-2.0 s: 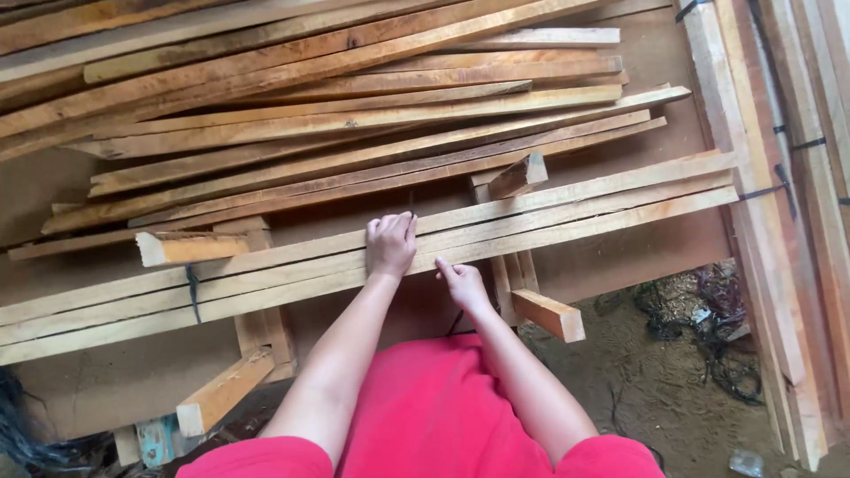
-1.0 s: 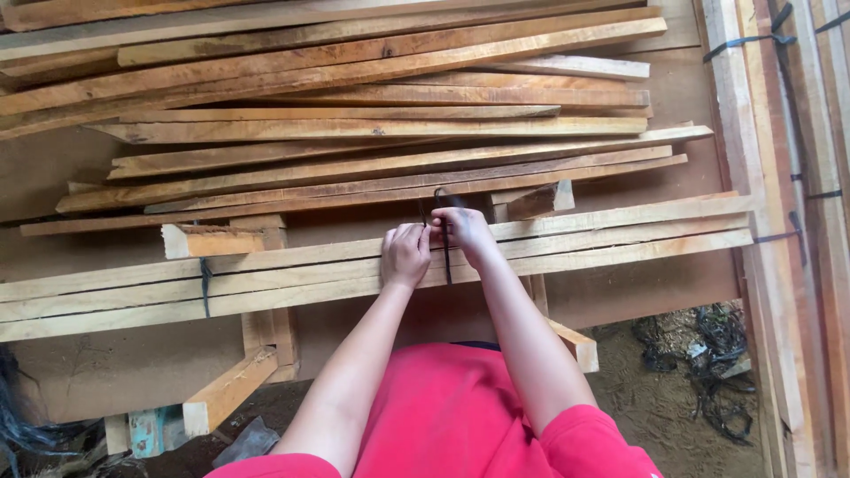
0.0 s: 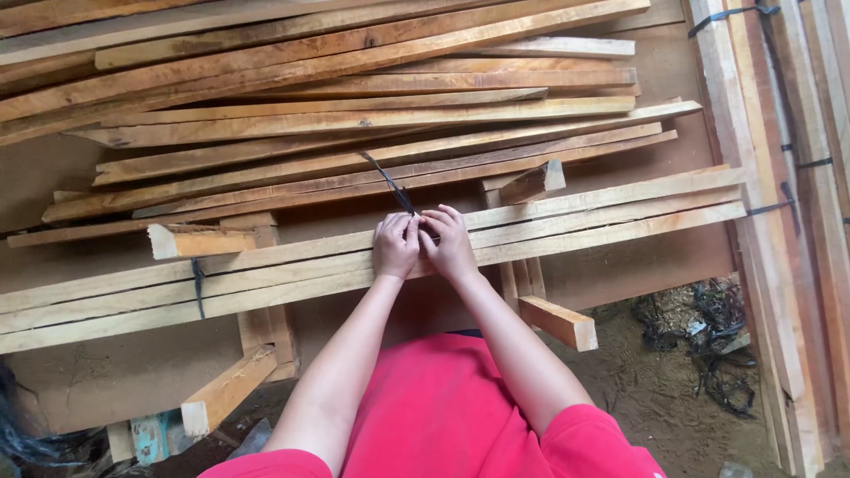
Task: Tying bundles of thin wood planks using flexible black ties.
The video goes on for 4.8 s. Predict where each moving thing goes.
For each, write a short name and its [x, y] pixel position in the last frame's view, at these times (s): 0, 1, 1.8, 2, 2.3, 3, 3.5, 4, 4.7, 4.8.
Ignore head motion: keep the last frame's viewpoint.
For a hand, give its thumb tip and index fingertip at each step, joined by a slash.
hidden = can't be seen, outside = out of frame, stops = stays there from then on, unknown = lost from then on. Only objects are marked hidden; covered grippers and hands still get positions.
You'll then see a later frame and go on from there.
left hand: [417, 217]/[420, 226] [409, 199]/[401, 181] [426, 212]/[425, 208] [423, 212]/[420, 208] [423, 208]/[421, 206] [422, 210]/[422, 207] stops
right hand: [421, 233]/[421, 219] [418, 213]/[418, 223] [428, 204]/[426, 215] [428, 203]/[425, 211] [426, 204]/[426, 208] [428, 207]/[427, 205] [430, 215]/[425, 214] [425, 230]/[422, 229] [425, 212]/[430, 200] [429, 209]/[426, 201]

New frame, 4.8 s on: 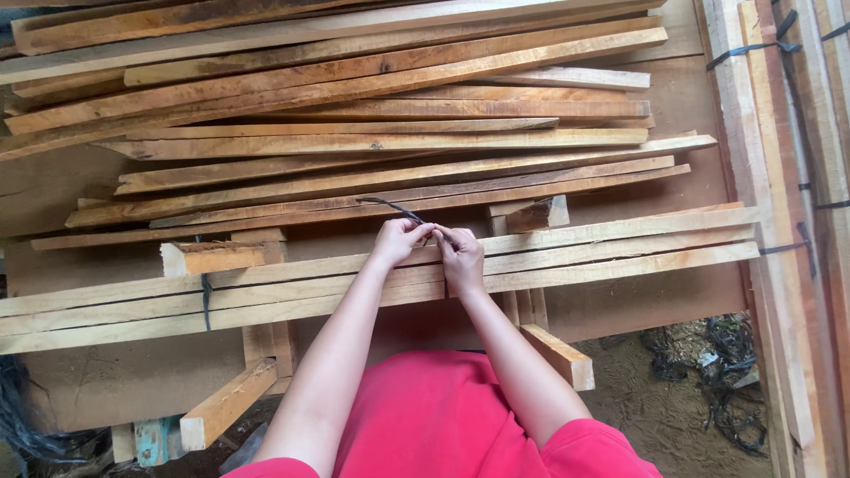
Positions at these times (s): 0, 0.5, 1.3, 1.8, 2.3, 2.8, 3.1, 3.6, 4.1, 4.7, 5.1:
left hand: [432, 229]/[428, 234] [421, 227]/[417, 236] [433, 239]/[426, 247] [431, 230]/[424, 244] [431, 224]/[436, 237] [432, 218]/[437, 229] [446, 235]/[437, 246] [440, 239]/[437, 252] [440, 239]/[434, 256] [441, 244]/[437, 254] [438, 243]/[438, 250]
right hand: [435, 234]/[433, 226] [437, 252]/[436, 267] [425, 268]/[433, 274] [429, 261]/[438, 268] [430, 260]/[437, 265] [431, 259]/[433, 259] [434, 263]/[434, 258] [443, 230]/[438, 248] [432, 264]/[430, 273] [444, 220]/[439, 234] [435, 246]/[444, 244]

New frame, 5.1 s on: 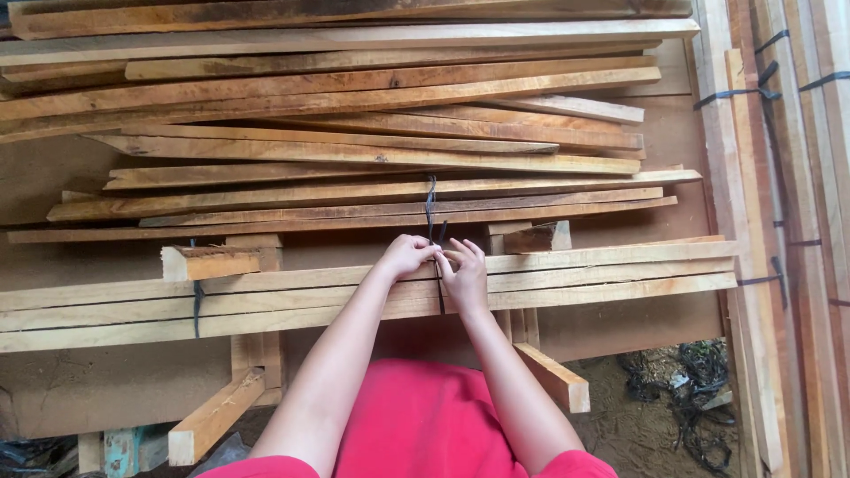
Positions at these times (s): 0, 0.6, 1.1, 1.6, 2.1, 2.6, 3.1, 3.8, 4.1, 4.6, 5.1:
left hand: [436, 252]/[435, 259] [436, 239]/[435, 245] [427, 229]/[430, 231] [430, 258]/[430, 254] [435, 257]/[435, 254] [431, 257]/[432, 254] [432, 258]/[432, 255] [432, 257]/[433, 255] [433, 255]/[431, 254] [432, 247]/[429, 246] [441, 243]/[433, 245]
right hand: [434, 256]/[443, 254] [437, 257]/[432, 258] [430, 254]/[431, 250] [438, 250]/[439, 252] [435, 258]/[438, 248] [437, 257]/[435, 253] [435, 262]/[438, 267] [443, 262]/[445, 264] [441, 262]/[450, 264] [449, 274]/[452, 275] [428, 278]/[444, 268]

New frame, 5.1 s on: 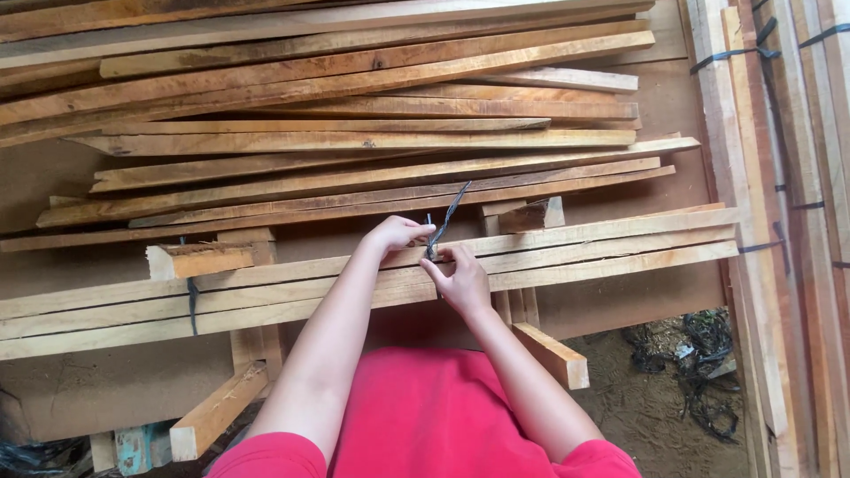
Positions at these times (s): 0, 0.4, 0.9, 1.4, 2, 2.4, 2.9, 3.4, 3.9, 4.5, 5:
right hand: [423, 266]/[439, 255] [418, 264]/[436, 254] [437, 260]/[438, 256] [437, 252]/[430, 259] [438, 251]/[432, 254] [438, 250]/[435, 257] [439, 249]/[434, 250] [433, 256]/[432, 257] [432, 251]/[427, 265] [436, 255]/[429, 253] [441, 253]/[432, 258]

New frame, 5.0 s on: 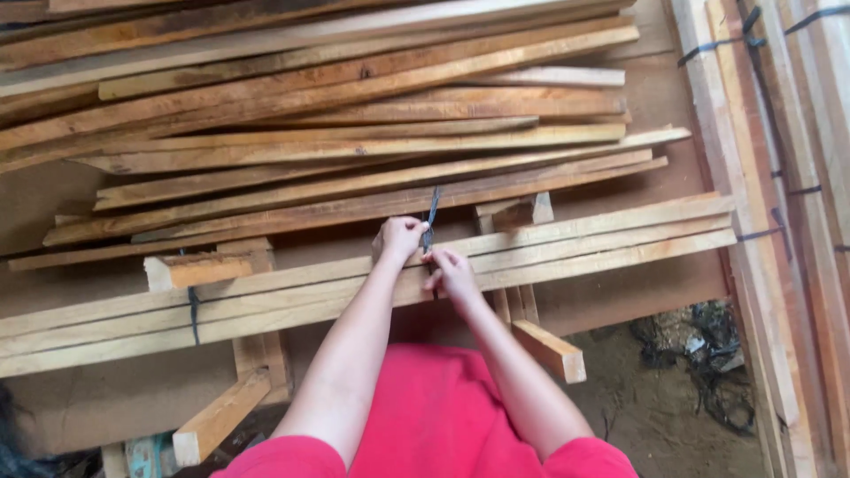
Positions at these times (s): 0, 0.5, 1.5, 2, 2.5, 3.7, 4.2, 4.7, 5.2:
bundle of pale thin wood planks: [357, 284] [357, 284] [359, 279] [358, 274] [349, 272] [360, 297] [373, 304] [368, 302] [364, 300]
flexible black tie: [426, 239] [428, 243] [423, 242] [423, 242] [423, 250] [467, 295] [487, 317] [482, 315] [474, 314]
left hand: [422, 229]/[421, 227] [425, 228]/[421, 225] [376, 255]/[363, 254] [374, 246]/[365, 247] [364, 241]/[364, 244] [381, 321]/[368, 265] [365, 321]/[366, 277] stops
right hand: [436, 253]/[427, 258] [429, 260]/[431, 272] [439, 236]/[449, 237] [398, 215]/[416, 190] [381, 265]/[393, 251] [396, 310]/[400, 268] [405, 325]/[397, 276] [400, 322]/[393, 274] [400, 322]/[391, 270]

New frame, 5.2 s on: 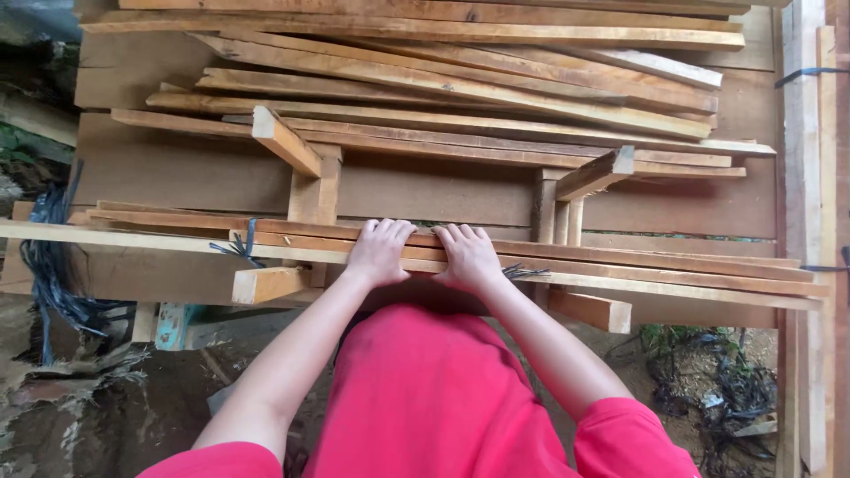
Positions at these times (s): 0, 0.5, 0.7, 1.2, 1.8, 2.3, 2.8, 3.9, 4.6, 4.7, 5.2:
flexible black tie: [518, 274] [527, 271] [531, 275] [532, 272] [529, 273] [528, 274] [535, 276] [486, 261] [484, 261] [491, 255] [523, 225]
left hand: [400, 271]/[411, 228] [402, 275]/[411, 229] [405, 276]/[414, 228] [414, 279]/[418, 230] [421, 274]/[418, 229] [410, 279]/[417, 229] [411, 278]/[417, 228] [377, 224]/[405, 250] [376, 232]/[404, 252] [373, 231]/[399, 256] [383, 223]/[373, 253]
right hand: [436, 280]/[438, 229] [437, 265]/[445, 229] [443, 265]/[449, 243] [443, 277]/[454, 232] [448, 280]/[454, 233] [434, 279]/[450, 223] [443, 285]/[443, 257] [420, 258]/[441, 240] [422, 260]/[433, 231] [422, 258]/[427, 222] [442, 254]/[441, 209]

